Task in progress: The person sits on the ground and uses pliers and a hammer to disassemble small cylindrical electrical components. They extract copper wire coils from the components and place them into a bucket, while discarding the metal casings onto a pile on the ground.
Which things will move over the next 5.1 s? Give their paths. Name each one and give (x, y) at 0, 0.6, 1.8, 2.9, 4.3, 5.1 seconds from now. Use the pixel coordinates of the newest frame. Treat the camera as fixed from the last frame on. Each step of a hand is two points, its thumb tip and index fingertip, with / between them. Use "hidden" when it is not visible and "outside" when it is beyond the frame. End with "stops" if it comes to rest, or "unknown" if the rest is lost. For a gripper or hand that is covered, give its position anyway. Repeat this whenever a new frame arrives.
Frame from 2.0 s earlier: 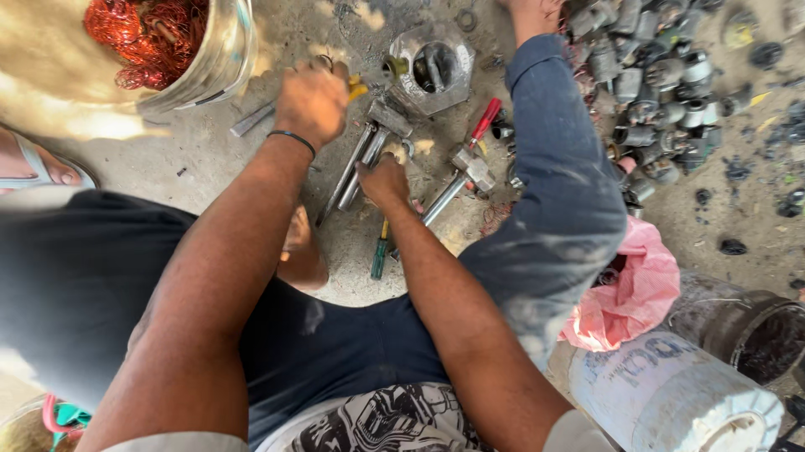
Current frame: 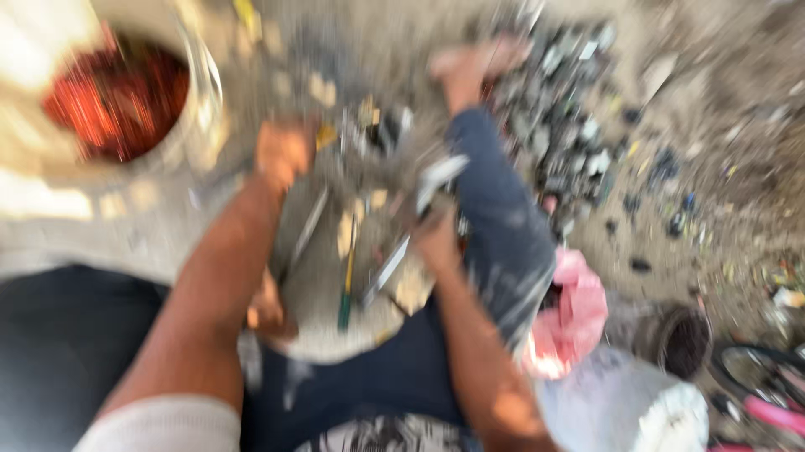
yellow-handled pliers: (327, 134) (390, 216) (291, 226) stops
steel-handled hammer with dark head: (434, 186) (405, 190) stops
small yellowish motor core: (367, 117) (444, 236) (408, 206) hidden hidden hidden
tangled copper wire bundle: hidden hidden hidden hidden (521, 176) (498, 204)
left hand: (312, 137)/(317, 130) (361, 214)/(369, 198) (389, 194)/(391, 163) (184, 42)/(121, 13) (420, 173)/(411, 120) (613, 216)/(583, 202)
right hand: (407, 207)/(417, 196) (447, 184)/(428, 184) (413, 164)/(407, 164) (408, 160)/(410, 161) (411, 144)/(445, 86) (464, 254)/(483, 230)

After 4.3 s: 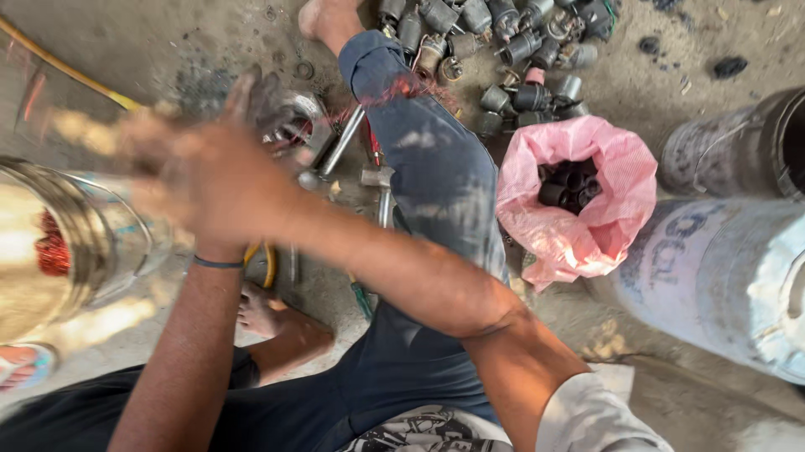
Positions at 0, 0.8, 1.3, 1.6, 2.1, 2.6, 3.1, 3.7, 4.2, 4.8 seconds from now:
tangled copper wire bundle: (405, 90) (453, 117) (531, 106) (484, 118) (329, 144) (269, 207) (282, 157) (294, 141) (228, 165) (236, 241)
left hand: (293, 163)/(242, 124) (382, 117)/(381, 109) (346, 215)/(338, 181) (333, 286)/(309, 185) (266, 240)/(244, 188) (191, 266)/(230, 218) (161, 249)/(194, 229) (128, 252)/(173, 253) (34, 207)/(34, 164) outside/(36, 199)
right hand: (154, 182)/(153, 103) (439, 193)/(449, 156) (525, 103)/(497, 118) outside/(530, 49) (391, 90)/(387, 95) (243, 255)/(237, 215) (329, 156)/(336, 135) (411, 99)/(431, 86) (333, 202)/(336, 185) (281, 283)/(284, 262)

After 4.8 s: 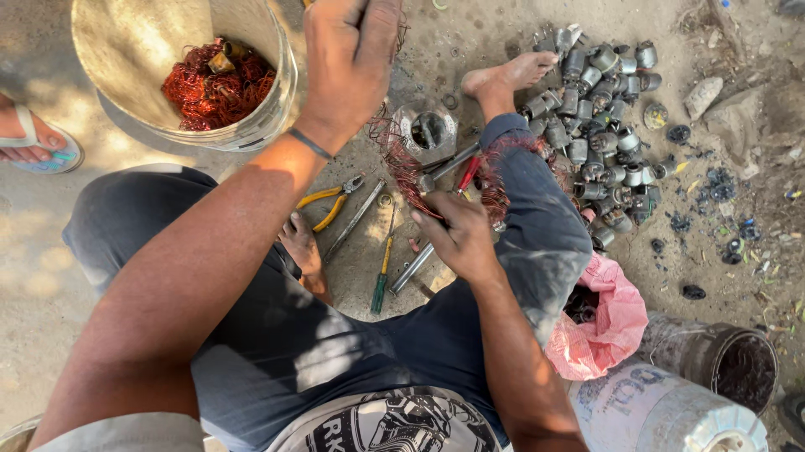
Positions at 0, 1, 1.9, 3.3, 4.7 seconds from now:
tangled copper wire bundle: (405, 163) (443, 107) (457, 176) (481, 124) (460, 190)
left hand: outside/(382, 30) (431, 59)/(450, 37) (494, 193)/(503, 166) (434, 76)/(461, 106) (504, 98)/(469, 123)
right hand: (415, 216)/(424, 203) (441, 146)/(441, 144) (431, 191)/(407, 208) (461, 158)/(434, 165) (433, 173)/(407, 169)

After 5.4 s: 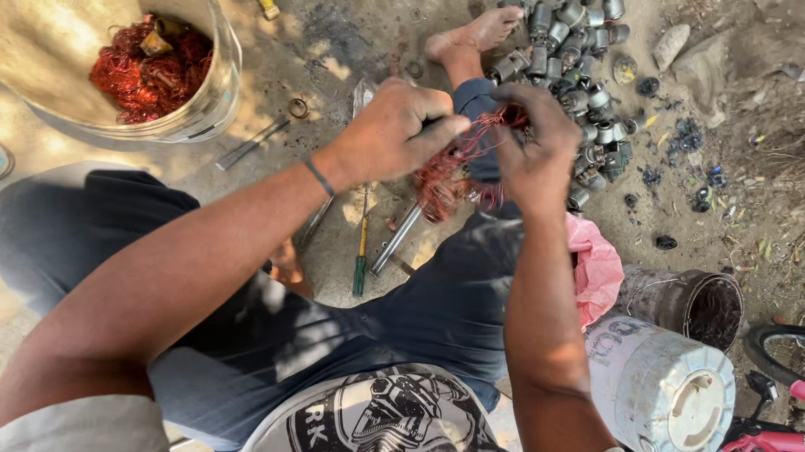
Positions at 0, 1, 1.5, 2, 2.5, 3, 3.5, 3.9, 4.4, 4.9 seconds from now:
tangled copper wire bundle: (450, 169) (421, 152) (442, 147) (452, 144) (440, 141) (409, 70) (416, 74) (420, 75) (387, 50) hidden
small dark metal motor casing: hidden hidden hidden hidden hidden hidden hidden (411, 151) (420, 176) hidden
left hand: (463, 127)/(432, 136) (461, 75)/(424, 79) (437, 53)/(420, 91) (460, 165)/(456, 122) (422, 173)/(441, 116) (398, 99)/(384, 68) (415, 109)/(416, 76) (415, 115)/(421, 74) (389, 60)/(378, 42) unknown
right hand: (481, 131)/(493, 112) (369, 218)/(377, 203) (429, 146)/(420, 136) (469, 142)/(445, 148) (444, 146)/(438, 141) (407, 195)/(391, 178) (421, 170)/(432, 143) (417, 169)/(419, 135) (406, 186)/(428, 198) (592, 179)/(609, 185)

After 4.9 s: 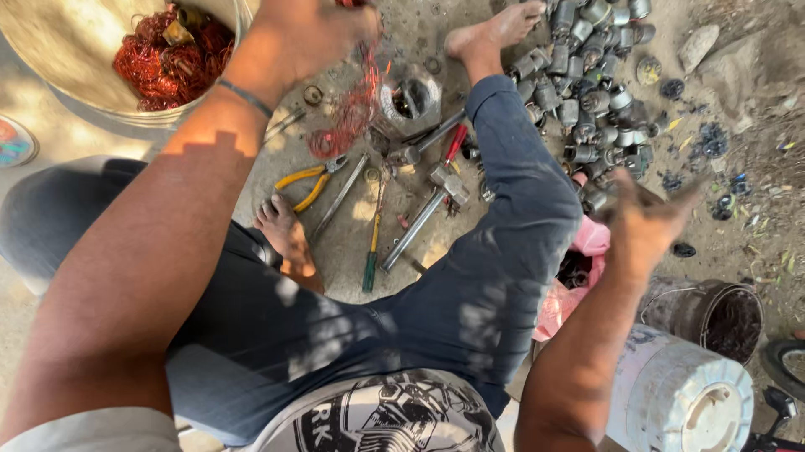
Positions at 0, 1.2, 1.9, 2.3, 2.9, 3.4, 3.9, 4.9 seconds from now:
tangled copper wire bundle: hidden (475, 206) (482, 172) (454, 160) (443, 160) (461, 167) (454, 196) (436, 196)
right hand: (597, 182)/(614, 188) (471, 142)/(471, 157) (448, 158)/(457, 123) (512, 154)/(511, 149) (470, 149)/(481, 138) (481, 162)/(480, 144) (512, 148)/(483, 169) (483, 176)/(442, 166)

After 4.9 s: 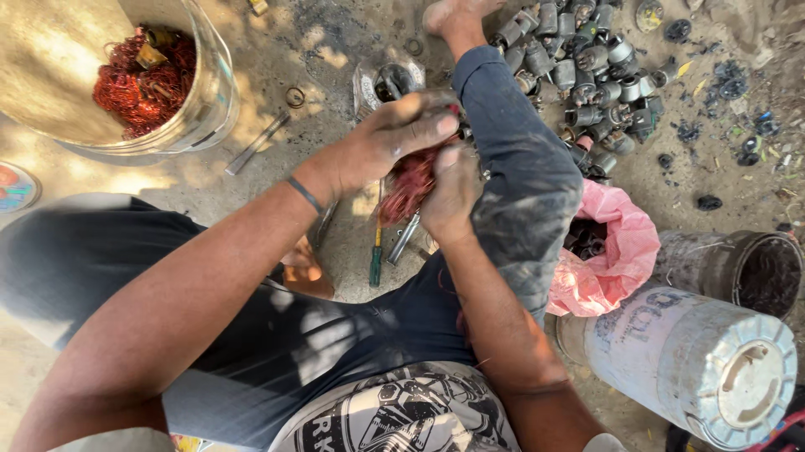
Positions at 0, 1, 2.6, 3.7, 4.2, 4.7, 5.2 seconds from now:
tangled copper wire bundle: (413, 176) (390, 172) (393, 119) (410, 104) (384, 96) (396, 183) (393, 111)
left hand: (448, 137)/(458, 125) (423, 119)/(410, 109) (425, 79)/(409, 69) (413, 43)/(392, 62) (406, 80)/(379, 76) (444, 162)/(423, 152) (396, 60)/(387, 75)
right hand: (460, 147)/(419, 143) (352, 196)/(366, 167) (411, 120)/(415, 121) (341, 208)/(338, 217) (365, 187)/(360, 192) (431, 152)/(410, 157) (349, 206)/(341, 209)

